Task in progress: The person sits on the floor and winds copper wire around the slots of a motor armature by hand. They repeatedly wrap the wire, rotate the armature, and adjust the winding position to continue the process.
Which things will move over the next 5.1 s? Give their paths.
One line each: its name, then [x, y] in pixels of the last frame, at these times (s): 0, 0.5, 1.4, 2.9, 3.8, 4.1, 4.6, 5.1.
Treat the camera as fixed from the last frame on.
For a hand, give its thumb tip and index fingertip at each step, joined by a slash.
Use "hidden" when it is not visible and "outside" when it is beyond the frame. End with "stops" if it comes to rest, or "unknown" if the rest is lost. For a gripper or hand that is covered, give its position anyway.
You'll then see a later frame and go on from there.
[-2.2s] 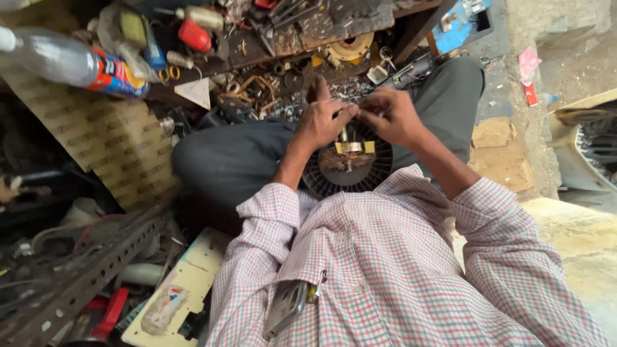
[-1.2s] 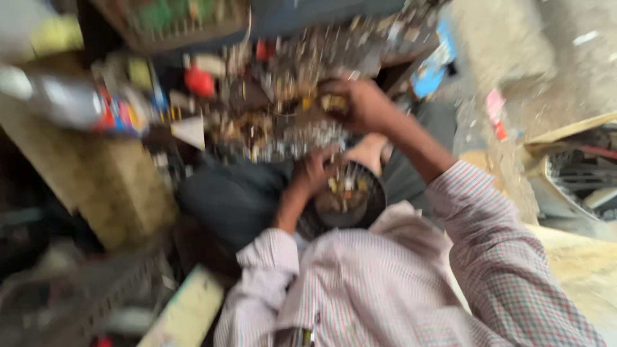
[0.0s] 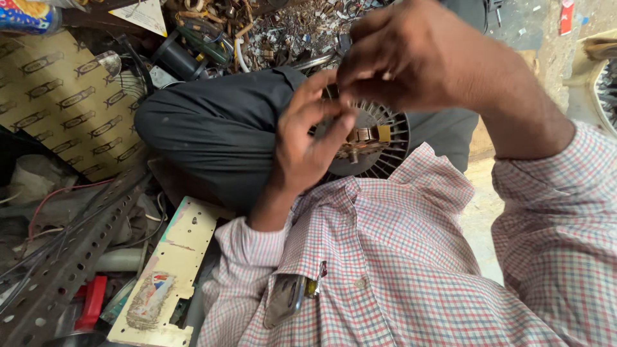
motor armature with metal shaft: [357, 142] [355, 145] [341, 131] [347, 131] [352, 132] [362, 132] [351, 128] [348, 135]
thin copper wire: [344, 104] [346, 111] [373, 50] hidden hidden hidden hidden [366, 176]
left hand: [356, 124]/[358, 114] [347, 157]/[342, 153] [362, 105]/[351, 93] [341, 148]/[341, 143] [375, 88]/[364, 77] [348, 159]/[347, 151] [349, 152]/[351, 141] [358, 95]/[355, 85]
right hand: [354, 105]/[350, 97] [360, 108]/[357, 103] [382, 79]/[382, 70] [379, 143]/[369, 140] [411, 109]/[392, 103] [392, 114]/[387, 111] [382, 144]/[382, 134] [399, 165]/[380, 163]

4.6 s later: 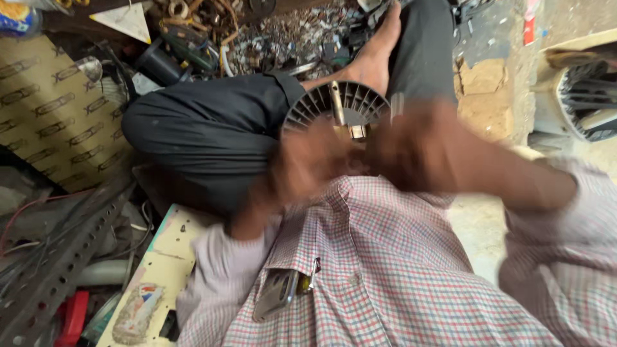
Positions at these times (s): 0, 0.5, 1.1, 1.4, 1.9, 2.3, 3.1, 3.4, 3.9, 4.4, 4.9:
motor armature with metal shaft: [347, 133] [344, 140] [351, 140] [347, 148] [349, 137] [339, 138] [346, 146] [340, 139] [340, 141] [339, 147] [353, 134]
thin copper wire: hidden [361, 180] [363, 174] [348, 74] [343, 79] [350, 182] hidden hidden hidden hidden hidden
left hand: [345, 157]/[347, 146] [354, 101]/[352, 91] [348, 119]/[348, 106] [349, 128]/[340, 127] [337, 156]/[329, 150] [348, 134]/[344, 119] [334, 138]/[328, 139] [351, 108]/[348, 100] [362, 93]/[355, 80] [349, 112]/[337, 103] [343, 133]/[331, 134]
right hand: [376, 148]/[375, 139] [393, 169]/[375, 168] [395, 173]/[378, 170] [368, 67]/[365, 65] [366, 92]/[362, 85] [376, 186]/[375, 181] [362, 76]/[361, 70] [382, 162]/[375, 154] [401, 115]/[379, 108] [379, 77]/[371, 67] [373, 69]/[364, 62]

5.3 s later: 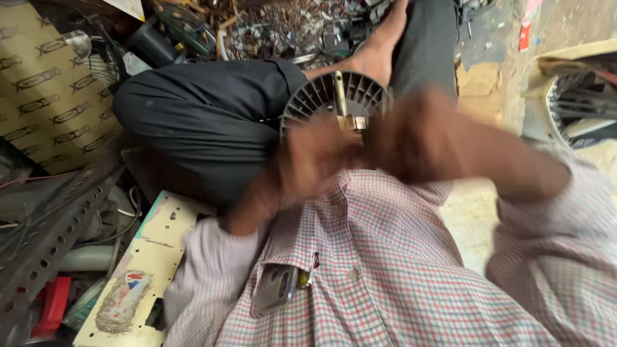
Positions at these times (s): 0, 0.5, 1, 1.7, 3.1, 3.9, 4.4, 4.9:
motor armature with metal shaft: [347, 123] [348, 142] [344, 136] [345, 138] [406, 129] [396, 146] [406, 148] [412, 140]
thin copper wire: hidden [360, 177] [358, 174] [356, 171] hidden hidden hidden [360, 72]
left hand: [350, 152]/[352, 142] [349, 113]/[344, 106] [360, 104]/[354, 97] [356, 117]/[357, 105] [398, 133]/[396, 119] [391, 142]/[388, 135] [398, 142]/[399, 135] [397, 133]/[397, 126]
right hand: [376, 150]/[371, 145] [389, 184]/[377, 178] [389, 156]/[372, 146] [381, 181]/[368, 174] [368, 61]/[371, 56] [372, 65]/[373, 58] [364, 66]/[362, 58] [366, 70]/[365, 63]

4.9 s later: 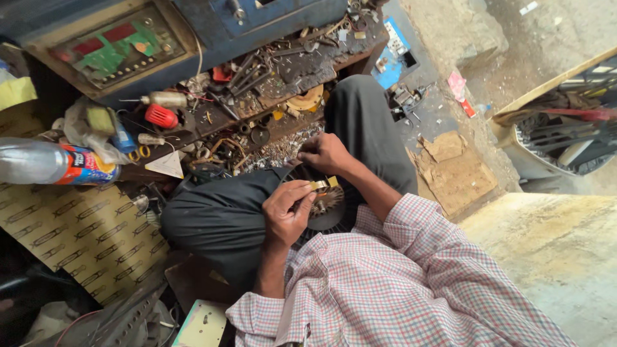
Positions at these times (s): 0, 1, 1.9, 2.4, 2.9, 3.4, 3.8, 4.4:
motor armature with metal shaft: [324, 195] [305, 208] [288, 208] [293, 214] [294, 208] [300, 208] [297, 205] [293, 217]
thin copper wire: [299, 160] [309, 151] hidden hidden hidden hidden [303, 207] [309, 170]
left hand: [312, 192]/[308, 187] [311, 179]/[300, 176] [298, 175]/[292, 178] [316, 176]/[307, 171] [311, 182]/[301, 177] [310, 185]/[300, 187] [313, 226]/[310, 217] [314, 176]/[296, 174]
right hand: [301, 158]/[301, 153] [317, 148]/[319, 145] [340, 233]/[331, 226] [343, 199]/[338, 194] [338, 174]/[333, 170] [319, 178]/[322, 179] [321, 210]/[316, 203] [314, 159]/[310, 155]

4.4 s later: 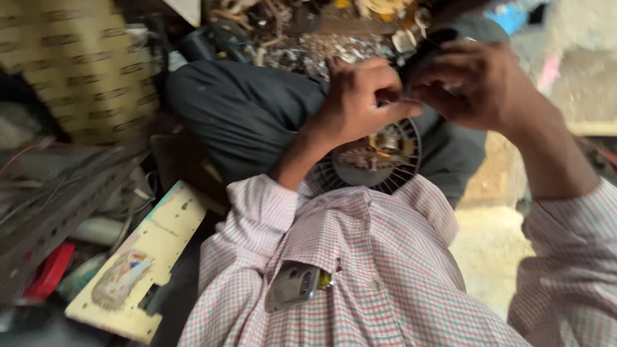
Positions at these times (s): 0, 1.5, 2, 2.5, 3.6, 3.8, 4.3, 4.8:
motor armature with metal shaft: [371, 153] [374, 151] [374, 151] [374, 151] [374, 151] [374, 151] [391, 143] [395, 143]
thin copper wire: [405, 98] [196, 4] [276, 46] [287, 35] [302, 47] [365, 107] [368, 121] [376, 88]
left hand: [412, 109]/[388, 97] [199, 19]/[205, 14] [280, 58]/[275, 49] [235, 60]/[234, 58] [205, 86]/[208, 85] [153, 120]/[155, 115] [204, 142]/[199, 134] [353, 81]/[354, 74]
right hand: [416, 86]/[414, 78] [402, 101]/[401, 87] [287, 39]/[298, 52] outside outside [416, 41]/[420, 26] [387, 123]/[371, 117] [396, 128]/[383, 124]

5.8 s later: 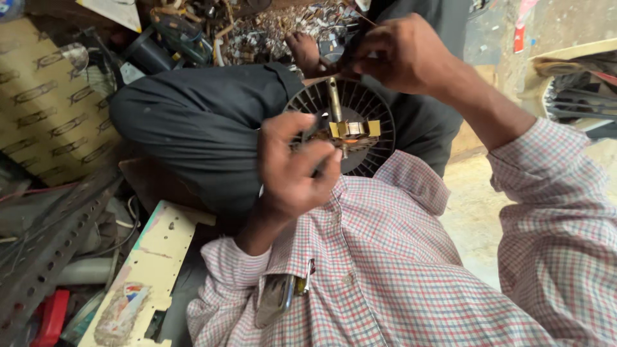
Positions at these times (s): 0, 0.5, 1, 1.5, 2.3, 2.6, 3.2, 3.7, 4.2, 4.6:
motor armature with metal shaft: [347, 136] [340, 128] [344, 144] [334, 143] [345, 137] [337, 145] [336, 146] [332, 145] [338, 145] [347, 132]
thin copper wire: [355, 66] [360, 119] [366, 174] [396, 110] [353, 51] [410, 79] [395, 112] [375, 104] [354, 97] [338, 91]
left hand: [341, 147]/[330, 144] [346, 157]/[339, 149] [358, 106]/[353, 106] [370, 100]/[364, 90] [344, 160]/[339, 154] [371, 103]/[362, 91] [366, 110]/[364, 103] [360, 109]/[346, 101] [352, 112]/[341, 108] [338, 151]/[335, 145]
right hand: [365, 68]/[364, 62] [368, 153]/[363, 149] [388, 181]/[377, 177] [394, 151]/[378, 139] [362, 121]/[353, 115] [396, 130]/[380, 122] [389, 156]/[384, 149] [385, 130]/[368, 117] [378, 80]/[375, 76] [365, 105]/[354, 102]

